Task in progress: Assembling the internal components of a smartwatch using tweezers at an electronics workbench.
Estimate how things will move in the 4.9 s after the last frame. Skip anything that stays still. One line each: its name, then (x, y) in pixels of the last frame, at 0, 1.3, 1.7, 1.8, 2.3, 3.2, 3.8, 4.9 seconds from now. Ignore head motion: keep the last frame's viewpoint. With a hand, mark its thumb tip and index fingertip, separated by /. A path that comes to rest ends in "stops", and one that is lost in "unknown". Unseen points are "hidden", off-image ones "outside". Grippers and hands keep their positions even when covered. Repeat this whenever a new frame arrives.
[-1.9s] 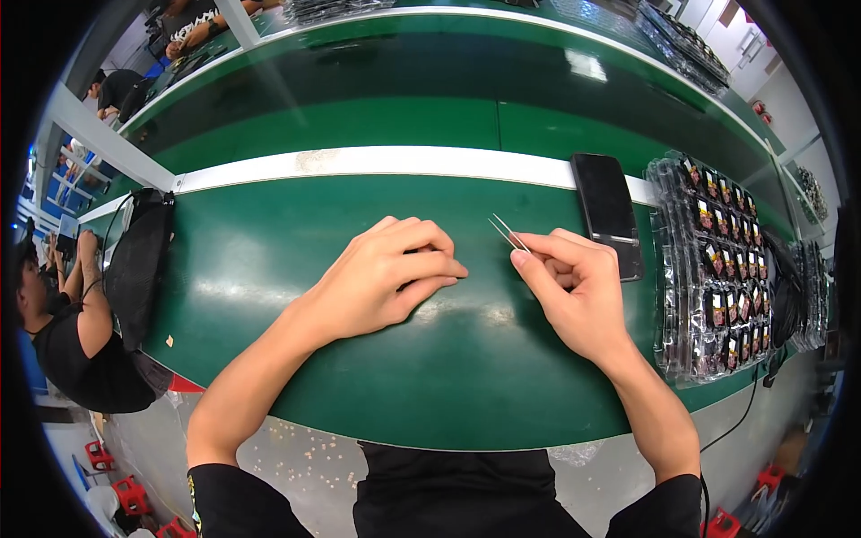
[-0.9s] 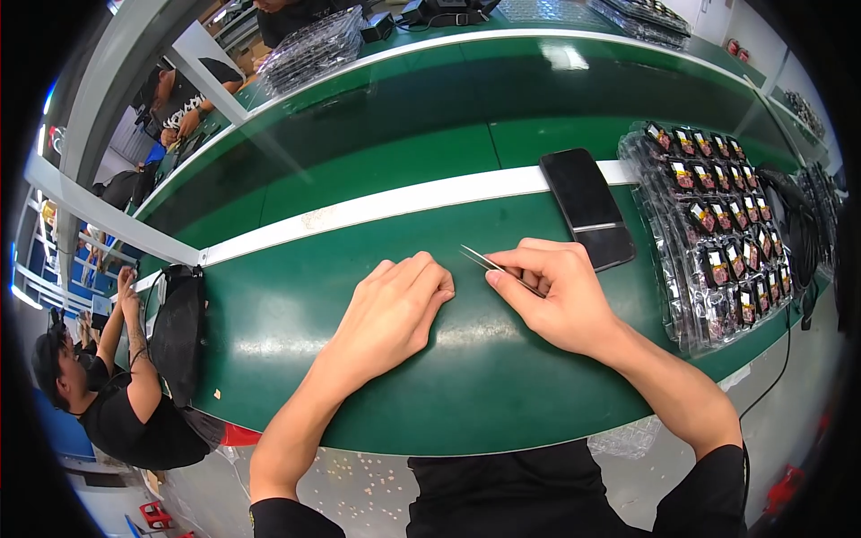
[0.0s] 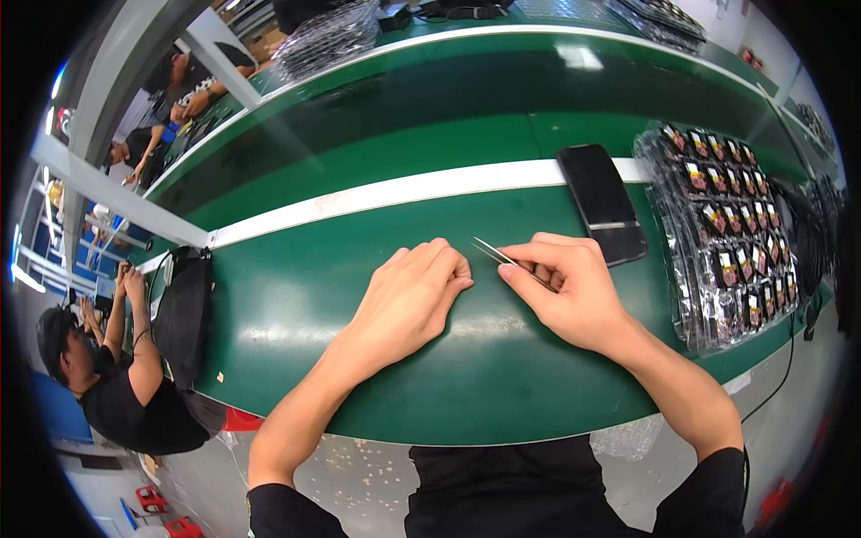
left hand: (461, 279)/(456, 277) (429, 252)/(438, 242) (414, 243)/(423, 235) (413, 240)/(423, 232) (400, 227)/(409, 220) (233, 88)/(234, 86) (331, 198)/(326, 202) (224, 205)/(219, 205)

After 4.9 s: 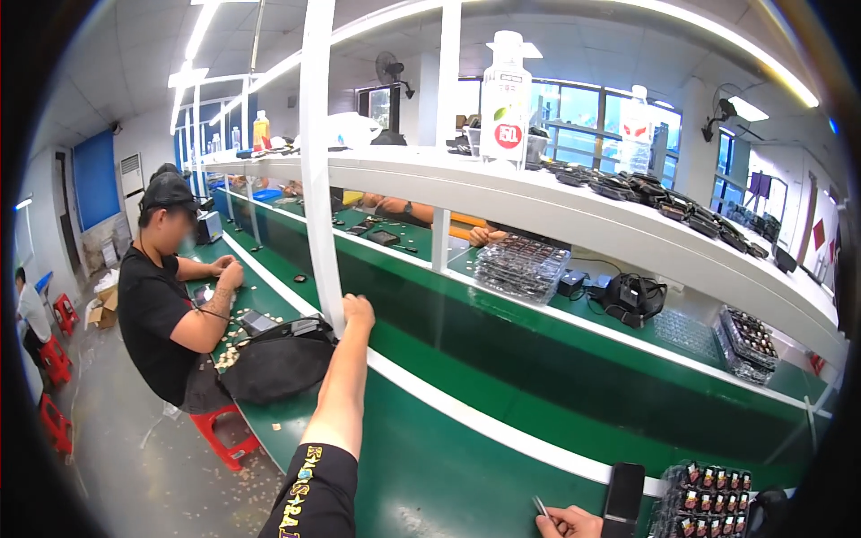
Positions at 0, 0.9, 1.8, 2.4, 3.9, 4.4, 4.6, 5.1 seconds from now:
metal tweezers: (546, 515) hidden (540, 530) (522, 528) (519, 531) (518, 531) (519, 533) (544, 522)
left hand: (368, 310)/(363, 305) (518, 523)/(535, 506) (473, 529)/(502, 501) outside/(498, 504) outside/(492, 507) outside/(491, 510) stops
right hand: (544, 517)/(550, 511) (579, 503)/(582, 498) (534, 531)/(537, 521) (523, 532)/(522, 523) (522, 536)/(520, 524) (519, 536)/(518, 525) outside/(517, 525) (540, 520)/(541, 514)

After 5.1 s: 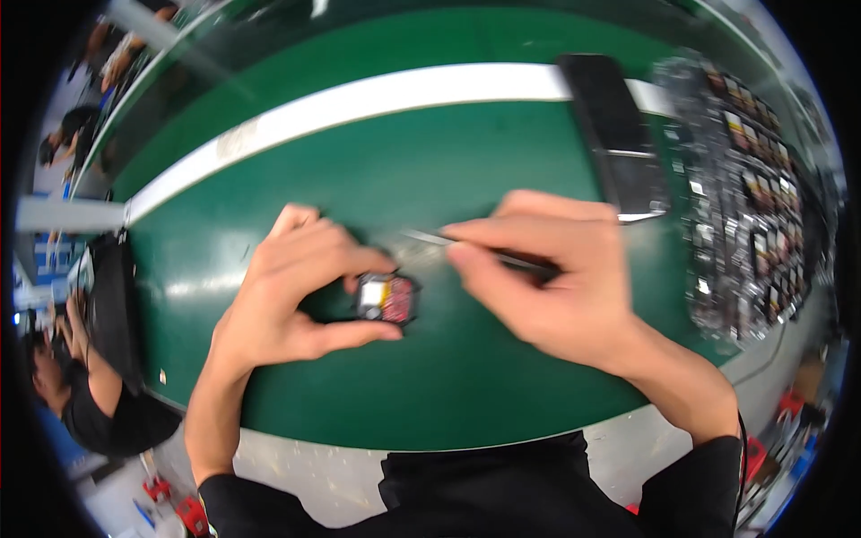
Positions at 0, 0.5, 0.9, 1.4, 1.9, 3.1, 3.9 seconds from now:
metal tweezers: (476, 250) (436, 239) (408, 231) (470, 233) (493, 249) (478, 238) (493, 225)
open smartwatch case with red circuit board: (386, 299) (587, 362) hidden hidden hidden hidden hidden
left hand: (390, 338)/(381, 267) (574, 392)/(621, 313) (708, 320)/(763, 284) (339, 99)/(341, 66) (153, 138)/(135, 151) (157, 147)/(145, 150) (328, 227)/(317, 160)
right hand: (467, 251)/(460, 238) (446, 228)/(445, 209) (394, 261)/(395, 247) (458, 244)/(457, 225) (476, 254)/(474, 235) (466, 246)/(463, 227) (476, 227)/(471, 212)

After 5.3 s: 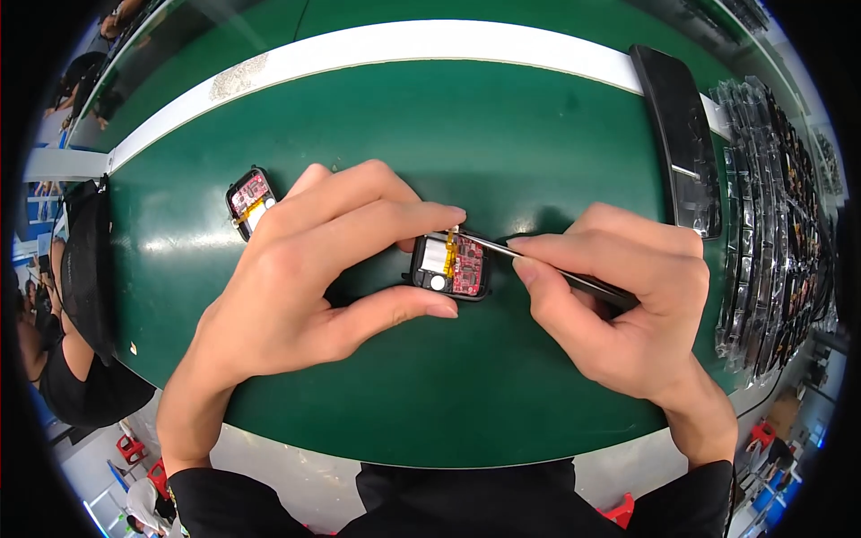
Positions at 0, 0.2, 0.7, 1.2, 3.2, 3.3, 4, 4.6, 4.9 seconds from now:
metal tweezers: (543, 265) (543, 263) (529, 258) (537, 266) (528, 283) (518, 287) (557, 237) (521, 293) (524, 289)
open smartwatch case with red circuit board: (449, 264) (451, 264) (451, 259) (438, 272) (446, 210) stops
open smartwatch case with red circuit board: (253, 204) (253, 204) (253, 204) (253, 204) (253, 204) (253, 204) (396, 281) (424, 298) (426, 290)
left hand: (434, 323)/(443, 219) (432, 323)/(442, 215) (431, 320)/(426, 215) (421, 343)/(425, 224) (280, 221)/(244, 140) (270, 234)/(240, 155) (371, 300)/(403, 210) (407, 348)/(421, 246) (405, 348)/(414, 240)
right hand: (541, 265)/(525, 246) (540, 264)/(525, 244) (532, 261)/(517, 234) (540, 272)/(524, 254) (525, 274)/(514, 256) (515, 282)/(503, 266) (543, 236)/(537, 217) (521, 294)/(507, 280) (526, 287)/(512, 271)

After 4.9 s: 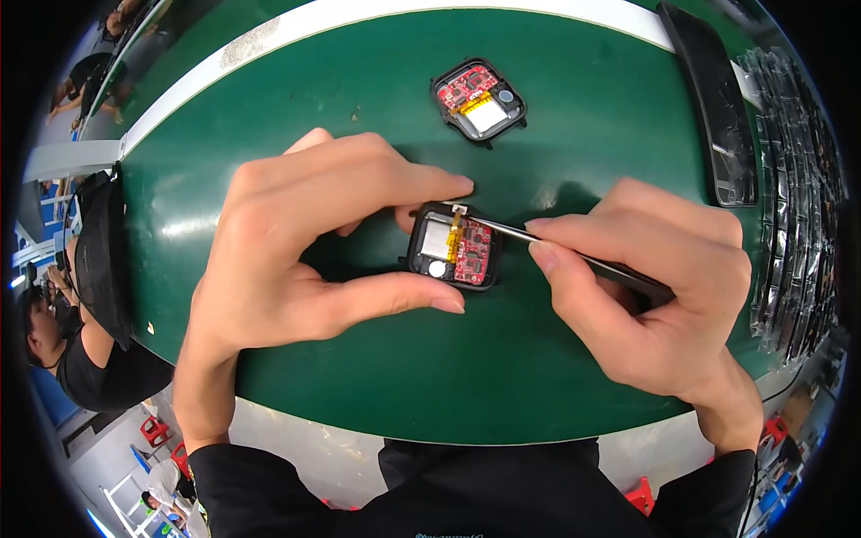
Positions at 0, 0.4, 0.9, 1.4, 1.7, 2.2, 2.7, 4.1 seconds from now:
metal tweezers: (560, 249) (548, 243) (553, 257) (543, 261) (536, 266) (536, 263) (625, 175) (596, 132)
open smartwatch case with red circuit board: (453, 246) (454, 248) (443, 259) (442, 266) (443, 263) (439, 257) (479, 242) (443, 149)
left hand: (430, 315)/(439, 195) (431, 315)/(436, 194) (420, 334)/(435, 203) (428, 333)/(432, 222) (427, 327)/(430, 220) (422, 321)/(434, 216) (470, 306)/(482, 228) (375, 126)/(369, 112)
right hand: (562, 247)/(547, 228) (551, 247)/(533, 218) (553, 259)/(535, 236) (545, 259)/(526, 241) (538, 262)/(523, 246) (542, 264)/(531, 252) (613, 177)/(614, 149) unknown

